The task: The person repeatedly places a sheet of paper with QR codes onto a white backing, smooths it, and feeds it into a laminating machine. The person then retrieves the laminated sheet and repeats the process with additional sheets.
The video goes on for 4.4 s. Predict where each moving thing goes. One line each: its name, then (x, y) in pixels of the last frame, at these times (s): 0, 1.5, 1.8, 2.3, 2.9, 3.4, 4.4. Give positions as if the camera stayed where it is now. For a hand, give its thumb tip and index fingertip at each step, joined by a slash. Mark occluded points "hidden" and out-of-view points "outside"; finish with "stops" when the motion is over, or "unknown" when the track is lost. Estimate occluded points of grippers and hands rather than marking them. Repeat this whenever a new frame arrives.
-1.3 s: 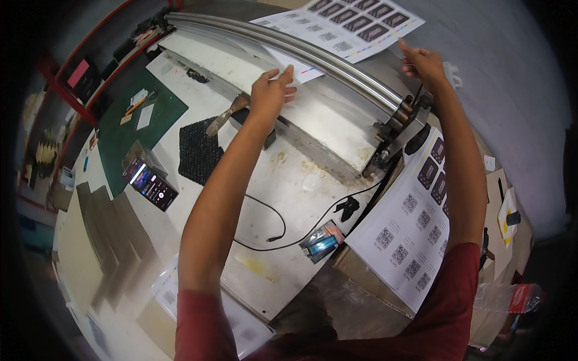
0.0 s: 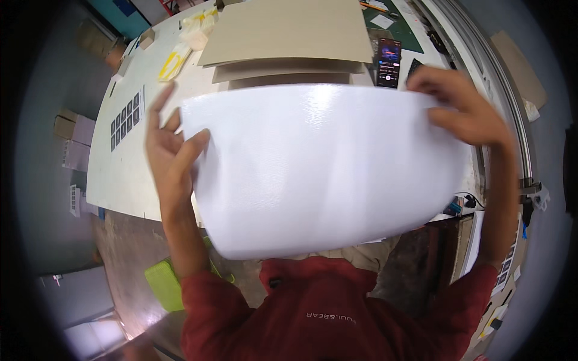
printed QR code sheet: (321, 167) (292, 179) (282, 200) stops
brown cardboard sheet: (289, 30) (389, 13) (471, 140) (344, 179) (344, 179) (343, 180) (338, 178)
left hand: (205, 134)/(172, 85) (235, 147)/(221, 123) (272, 172)/(266, 152) (302, 160)/(300, 146) (304, 162)/(301, 148) (306, 167)/(300, 147) (269, 244)/(256, 212)
right hand: (432, 119)/(415, 101) (425, 43)/(425, 16) (506, 180)/(515, 174) (387, 195)/(392, 180) (386, 194)/(391, 180) (385, 194)/(391, 180) (341, 224)/(347, 201)

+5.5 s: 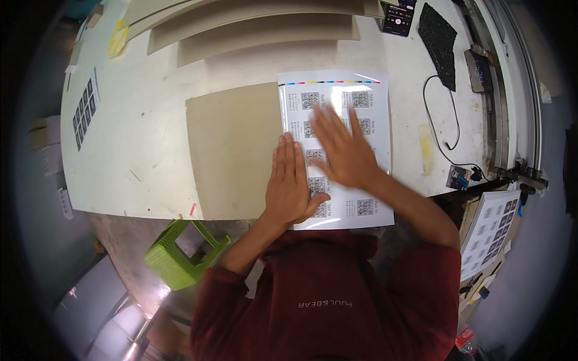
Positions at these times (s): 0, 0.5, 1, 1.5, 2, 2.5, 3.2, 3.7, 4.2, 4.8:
printed QR code sheet: (490, 231) (490, 231) (490, 231) (474, 231) (540, 249) (560, 174) (523, 98) hidden (319, 171) (292, 148)
left hand: (331, 193)/(297, 147) (324, 187)/(293, 144) (256, 137)/(245, 109) (289, 130)/(284, 112) (451, 142)/(469, 134) (524, 118)/(521, 100) (514, 77)/(505, 61) unknown
right hand: (313, 161)/(315, 121) (340, 157)/(355, 116) (495, 249)/(497, 259) (475, 258)/(472, 277) (510, 297)/(511, 298) (554, 197)/(555, 199) (524, 199)/(529, 200) (554, 198)/(564, 187) (396, 95)/(383, 75) (342, 77)/(333, 66)

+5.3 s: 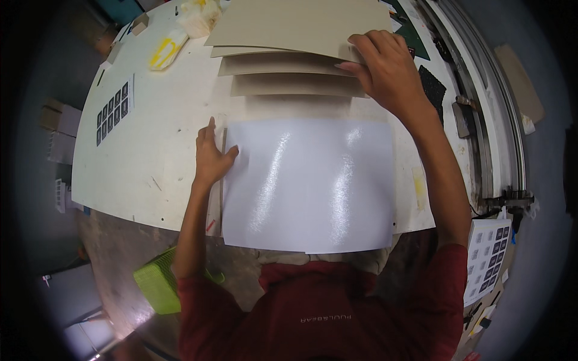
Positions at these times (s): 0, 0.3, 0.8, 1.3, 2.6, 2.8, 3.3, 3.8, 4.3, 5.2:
printed QR code sheet: (309, 185) (294, 207) (294, 207) (294, 207) (294, 207) (294, 207) (294, 207) (294, 207) (348, 185) (346, 187)
brown cardboard sheet: (298, 24) (405, 18) (404, 165) (353, 186) (352, 185) (352, 185) (350, 184) (349, 184) hidden hidden
left hand: (231, 148)/(212, 119) (255, 148)/(237, 116) (298, 162)/(294, 142) (312, 156)/(312, 141) (317, 165)/(310, 142) (320, 187)/(310, 141) (317, 190)/(309, 143) (263, 252)/(241, 234) (343, 226)/(317, 179) (337, 222)/(308, 179)
right hand: (350, 60)/(349, 33) (437, 55)/(431, 33) (438, 205)/(441, 194) (392, 215)/(396, 204) (393, 214)/(397, 203) (393, 213)/(398, 201) (367, 223)/(373, 209) (344, 234)/(349, 215) (430, 196)/(433, 180) (346, 154)/(362, 120)

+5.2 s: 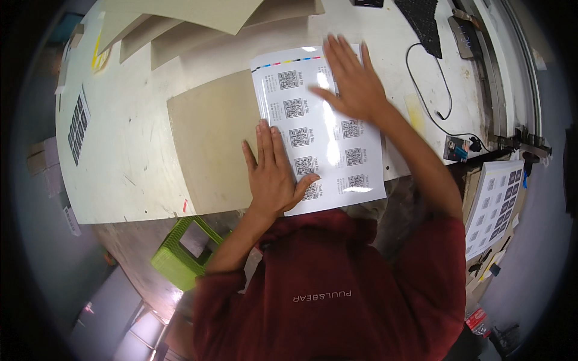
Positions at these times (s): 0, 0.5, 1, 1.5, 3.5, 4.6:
printed QR code sheet: (318, 131) (321, 130) (320, 137) (321, 132) (360, 144) (360, 144)
printed QR code sheet: (495, 206) (495, 206) (495, 206) (495, 206) (565, 143) (529, 49)
left hand: (317, 174)/(272, 130) (278, 128)/(251, 103) (256, 130)/(241, 104) (282, 209)/(246, 163) (508, 92)/(507, 85) outside
right hand: (314, 88)/(327, 43) (362, 114)/(379, 77) (373, 120)/(393, 77) (367, 177)/(394, 130) (562, 171)/(561, 165) (514, 115)/(531, 105)

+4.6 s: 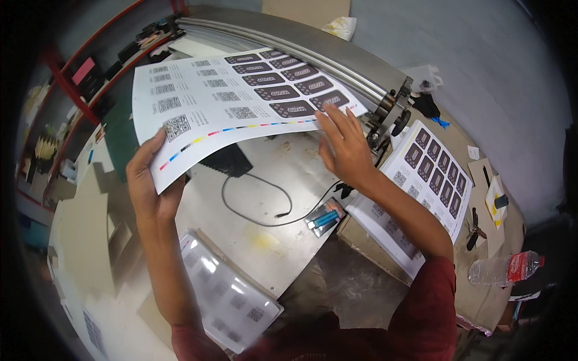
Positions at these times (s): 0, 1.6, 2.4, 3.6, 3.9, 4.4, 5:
printed QR code sheet: (239, 95) (188, 317) (202, 306) (207, 332) stops
brown cardboard sheet: (83, 239) (83, 239) (178, 183) (212, 289) (213, 287) stops
left hand: (157, 132)/(170, 119) (151, 315)/(134, 300) (148, 313)/(131, 297) (185, 301)/(176, 293) (185, 301)/(176, 292) (191, 304)/(175, 293) (206, 310)/(178, 292)
right hand: (325, 139)/(318, 113) (162, 267)/(148, 258) (242, 176)/(237, 129) (251, 282)/(247, 260) (252, 280)/(248, 259) (254, 279)/(248, 258) (255, 286)/(249, 271)

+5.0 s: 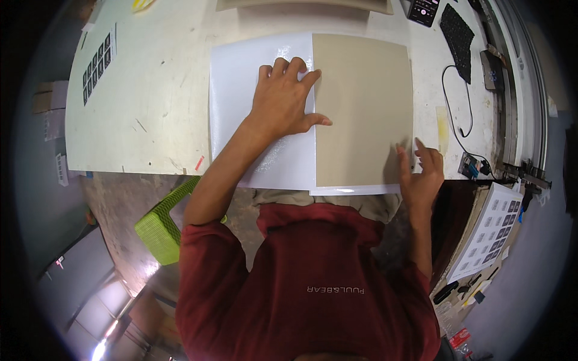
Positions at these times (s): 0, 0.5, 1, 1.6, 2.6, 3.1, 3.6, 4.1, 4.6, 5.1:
printed QR code sheet: (296, 144) (296, 144) (348, 141) (357, 120) (357, 117) (363, 116) (384, 129) stops
printed QR code sheet: (488, 229) (488, 229) (488, 229) (488, 229) (488, 229) (488, 229) (475, 226) (494, 256) (545, 239) (554, 154)
brown cardboard sheet: (364, 112) (360, 112) (383, 96) hidden hidden hidden hidden hidden hidden hidden
left hand: (325, 121)/(314, 75) (272, 188)/(256, 152) (349, 162)/(308, 95) (353, 161)/(316, 101) (324, 115)/(292, 87) (306, 106)/(281, 80) (392, 255)/(408, 131) unknown
right hand: (406, 153)/(419, 138) (347, 171)/(362, 139) (424, 147)/(422, 131) (330, 91)/(339, 52) (398, 127)/(416, 110) (480, 193)/(496, 181) (483, 254)/(473, 271) (488, 303)/(486, 304) (548, 262)/(550, 261) (558, 185)/(559, 187)

